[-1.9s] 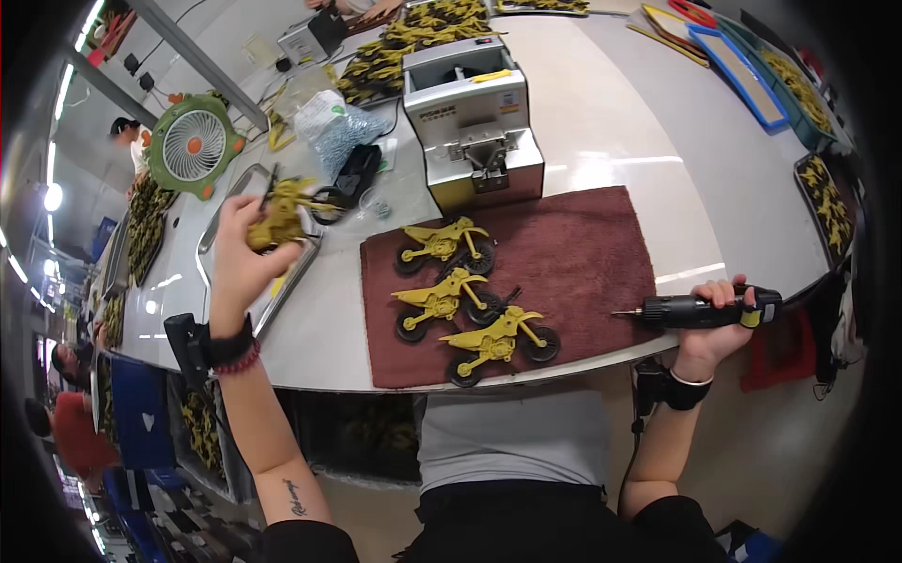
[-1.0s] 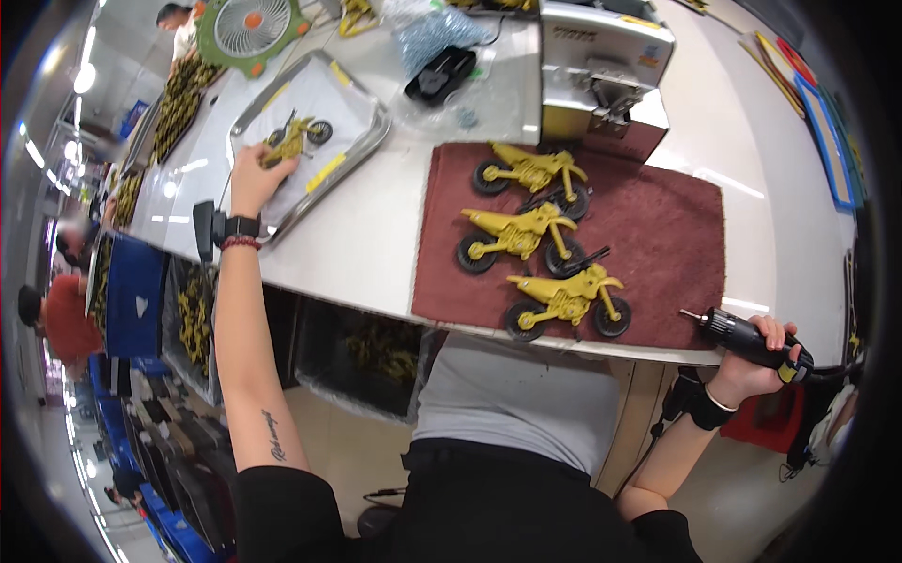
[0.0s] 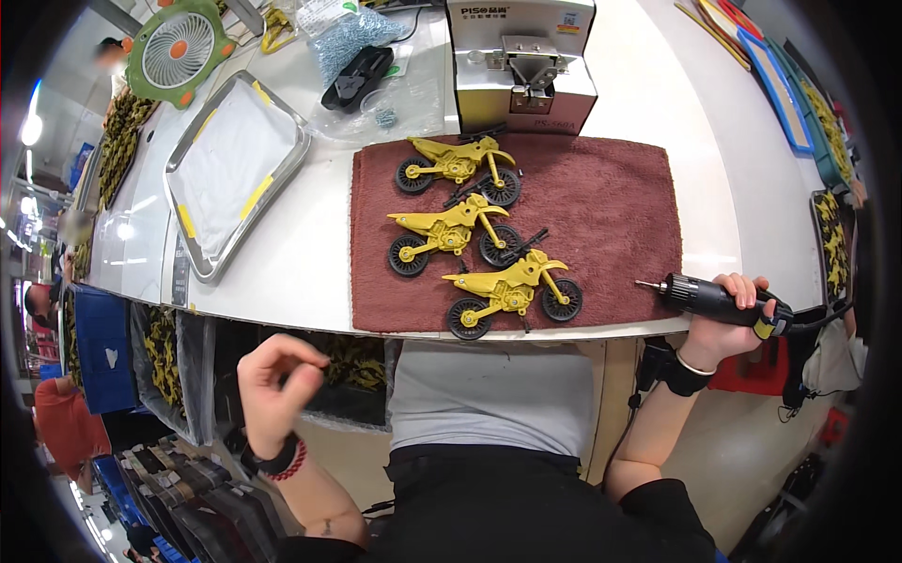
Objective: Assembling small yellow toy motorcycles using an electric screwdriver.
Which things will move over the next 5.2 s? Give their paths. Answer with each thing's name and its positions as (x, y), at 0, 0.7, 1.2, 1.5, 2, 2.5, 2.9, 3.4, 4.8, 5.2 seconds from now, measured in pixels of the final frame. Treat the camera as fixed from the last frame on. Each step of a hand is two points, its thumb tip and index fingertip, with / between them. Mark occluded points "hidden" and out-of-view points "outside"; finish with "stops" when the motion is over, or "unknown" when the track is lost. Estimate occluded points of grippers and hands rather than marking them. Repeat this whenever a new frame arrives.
bunch of three yellow toy motorcycles: (457, 229) (469, 225) (478, 243) (347, 274) hidden hidden hidden hidden hidden hidden
metal tray with white liner and yellow tape: (235, 172) (235, 172) (235, 172) (235, 172) (235, 172) (235, 172) (235, 172) (235, 172) (132, 298) (127, 257)
left hand: (329, 366)/(315, 344) (471, 308)/(446, 180) (469, 307)/(451, 216) (359, 334)/(332, 289) (352, 400)/(342, 386) (509, 203)/(528, 187) outside (235, 157)/(219, 150) (134, 359)/(136, 350) (113, 308)/(120, 309)
right hand: (771, 306)/(766, 286) (769, 312)/(766, 290) (765, 298)/(757, 288) (770, 294)/(764, 280) (769, 299)/(759, 295) (766, 318)/(762, 296) (766, 320)/(762, 296) (765, 307)/(760, 281) (774, 243)/(759, 243) (776, 233)/(758, 228)

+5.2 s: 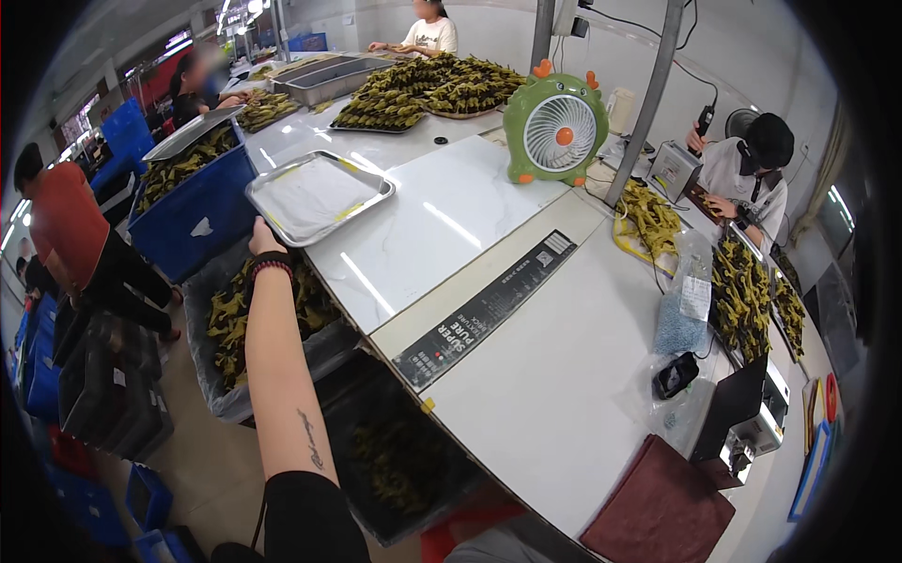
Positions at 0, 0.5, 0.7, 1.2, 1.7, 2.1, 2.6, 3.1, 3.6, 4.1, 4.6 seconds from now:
black electric screwdriver: hidden outside (722, 544) (720, 530) (715, 514) stops
metal tray with white liner and yellow tape: (320, 196) (324, 185) (324, 185) (324, 185) (324, 185) (324, 185) (324, 185) (324, 185) (324, 185) (334, 163) (281, 127)
left hand: (261, 212)/(262, 219) (378, 226)/(348, 214) (468, 283)/(456, 244) (514, 430)/(512, 373) outside outside outside outside/(297, 556) (356, 276)/(340, 249) (362, 241)/(355, 221) (280, 164)/(269, 153)

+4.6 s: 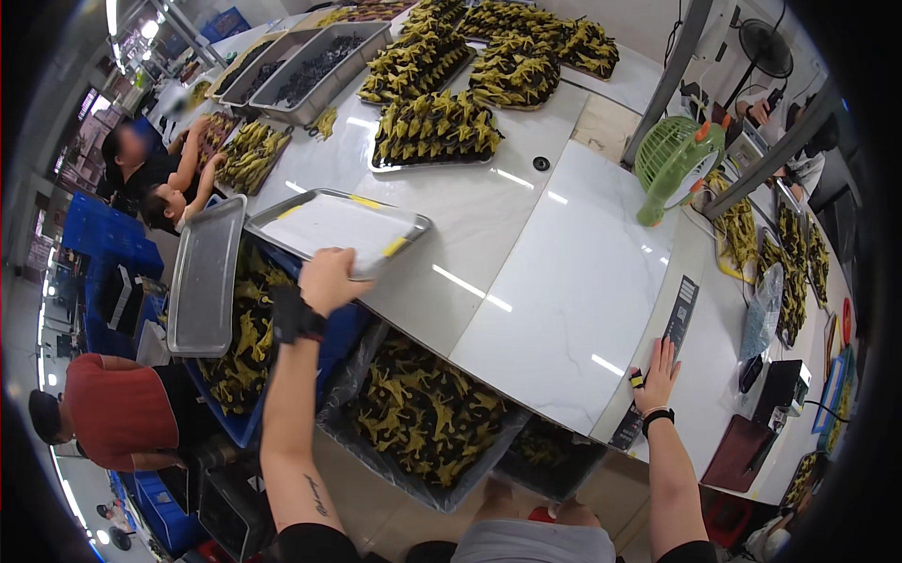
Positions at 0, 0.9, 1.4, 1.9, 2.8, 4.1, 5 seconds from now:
metal tray with white liner and yellow tape: (340, 234) (316, 207) stops
metal tray full of toy motorcycles: (435, 131) (442, 132) (464, 151) (475, 184) (629, 362) (708, 401) (708, 401)
metal tray full of toy motorcycles: (516, 73) (516, 73) (516, 73) (516, 73) (516, 73) (516, 73) (507, 91)
left hand: (371, 282)/(345, 274) (457, 184)/(445, 166) (476, 206)/(457, 195) (444, 229)/(440, 220) (544, 374)/(544, 346) (495, 166)/(488, 142) (488, 130)/(485, 124)

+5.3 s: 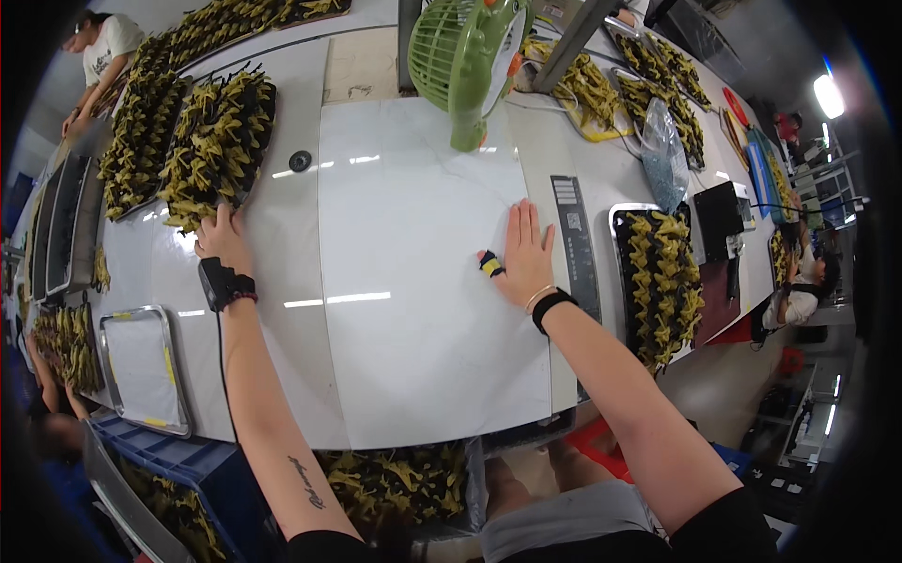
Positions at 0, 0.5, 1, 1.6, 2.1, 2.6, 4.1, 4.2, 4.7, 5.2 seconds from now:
metal tray full of toy motorcycles: (218, 146) (246, 259) (465, 312) (568, 256) stops
metal tray full of toy motorcycles: (140, 144) (140, 144) (140, 144) (140, 144) (140, 144) (140, 144) (221, 218) (242, 216) (316, 221) (373, 232)
left hand: (239, 212)/(231, 213) (303, 297)/(298, 304) (501, 359)/(494, 366) (580, 379)/(577, 362) (224, 287)/(199, 277) (189, 194)/(157, 192) (308, 269)/(289, 279) (330, 272)/(310, 282) (411, 288)/(391, 298) (457, 319)/(442, 313)
right hand: (485, 252)/(522, 209) (481, 259)/(505, 218) (611, 435)/(614, 415) (572, 426)/(568, 413) (447, 356)/(460, 305) (461, 370)/(476, 316) (451, 365)/(463, 311) (451, 363)/(464, 308) (457, 364)/(462, 307) (456, 364)/(461, 324)

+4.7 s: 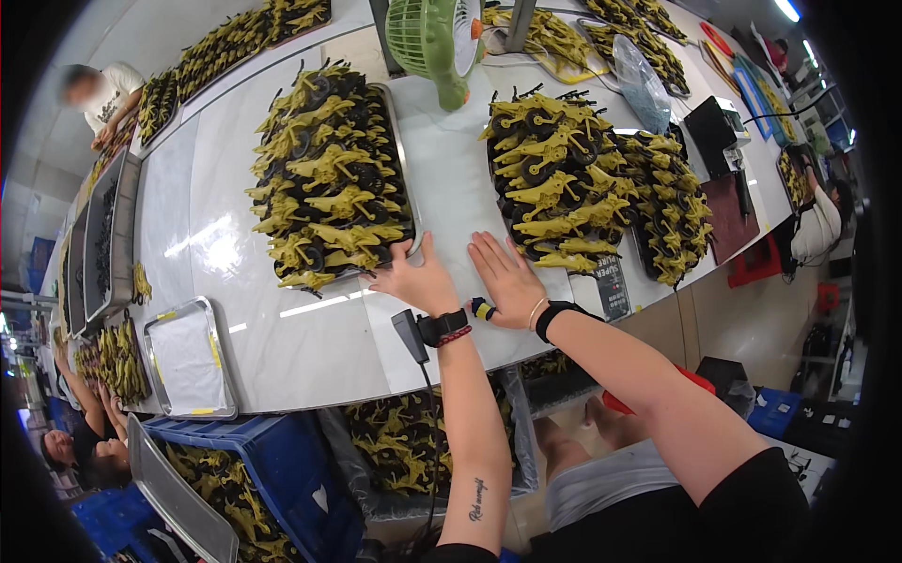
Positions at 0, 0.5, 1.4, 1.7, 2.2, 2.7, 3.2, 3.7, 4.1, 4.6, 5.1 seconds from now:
metal tray full of toy motorcycles: (333, 177) (381, 178) (403, 175) stops
red plastic stool: (662, 391) (662, 391) (662, 391) (662, 391) (662, 391) (667, 415) (659, 422) (657, 378) hidden hidden hidden
left hand: (426, 233)/(410, 245) (473, 255)/(459, 254) (574, 402)/(556, 383) (554, 500)/(543, 489) (584, 442)/(577, 437) (693, 361)/(698, 343) (696, 259)/(712, 217) (694, 283)/(702, 231) (698, 292)/(703, 246) (609, 351)/(601, 348) (605, 310)/(595, 302)
right hand: (482, 302)/(476, 244) (480, 303)/(478, 261) (480, 294)/(473, 278) (589, 437)/(583, 430) (757, 379)/(756, 377) (671, 430)/(671, 436) (660, 424)/(661, 454) (663, 391)/(666, 415) (692, 311)/(694, 312) (684, 315)/(680, 309) (692, 275)/(691, 269)

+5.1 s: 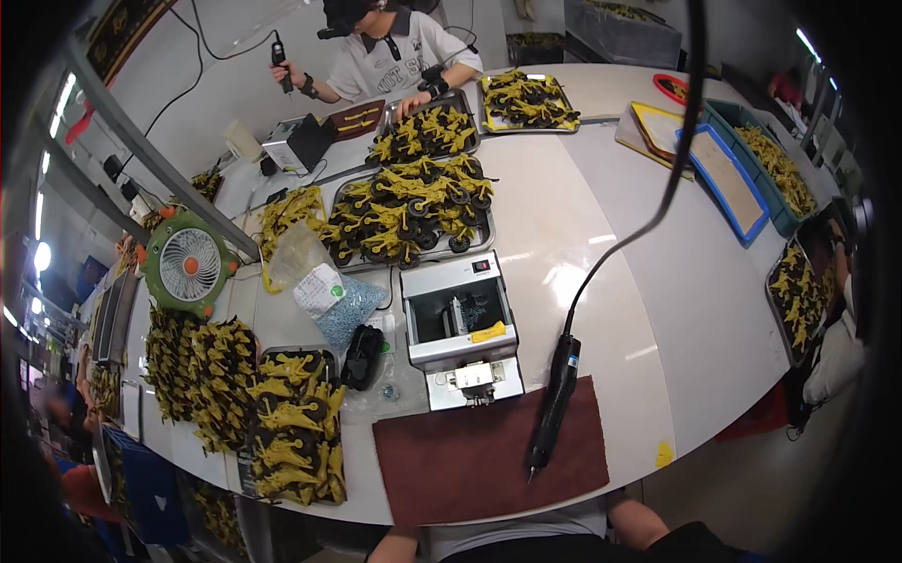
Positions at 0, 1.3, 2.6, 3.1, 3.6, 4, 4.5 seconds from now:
black electric screwdriver: (554, 403) (620, 383) (646, 445) (647, 444) (652, 445) stops
metal tray full of toy motorcycles: (296, 425) (296, 425) (301, 450) (301, 456) (301, 459) (292, 480) (334, 491)
left hand: (428, 486)/(418, 476) (262, 494)/(242, 480) (248, 516)/(256, 501) (288, 526)/(288, 518) (285, 529)/(280, 515) (271, 535)/(268, 516) (277, 528)/(280, 513)
right hand: (593, 461)/(600, 451) (631, 402)/(628, 358) (672, 441)/(671, 387) (674, 440)/(673, 383) (675, 443)/(674, 388) stops

